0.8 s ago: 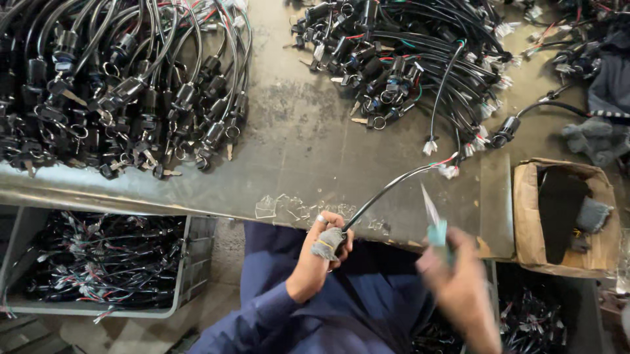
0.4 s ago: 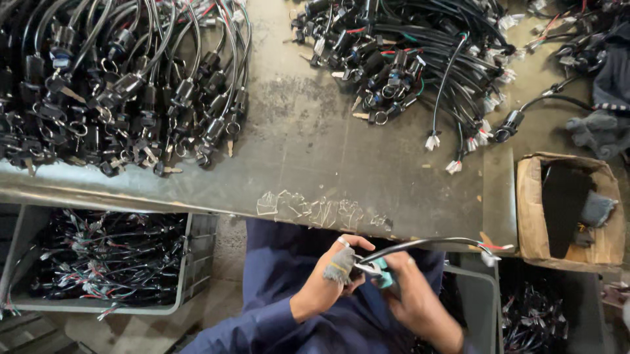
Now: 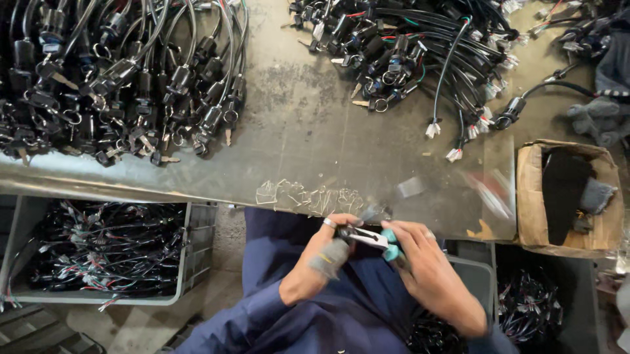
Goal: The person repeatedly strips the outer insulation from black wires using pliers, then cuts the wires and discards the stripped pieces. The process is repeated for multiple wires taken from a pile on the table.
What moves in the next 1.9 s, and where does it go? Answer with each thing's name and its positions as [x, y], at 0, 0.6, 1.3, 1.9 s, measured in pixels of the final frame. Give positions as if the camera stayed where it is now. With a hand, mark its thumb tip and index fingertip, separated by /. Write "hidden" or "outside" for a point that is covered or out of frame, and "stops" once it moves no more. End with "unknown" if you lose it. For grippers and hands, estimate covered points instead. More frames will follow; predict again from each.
black cable with ignition switch and white connectors: [394, 200] [374, 192] [369, 193] [376, 208]
teal-handled pliers: [386, 244] [376, 252] [368, 256] [357, 249]
left hand: [354, 250]/[359, 225] [355, 249]/[351, 242] [331, 253]/[330, 230] [336, 260]/[338, 236]
right hand: [397, 267]/[387, 233] [389, 267]/[378, 243] [370, 274]/[367, 253] [362, 261]/[354, 245]

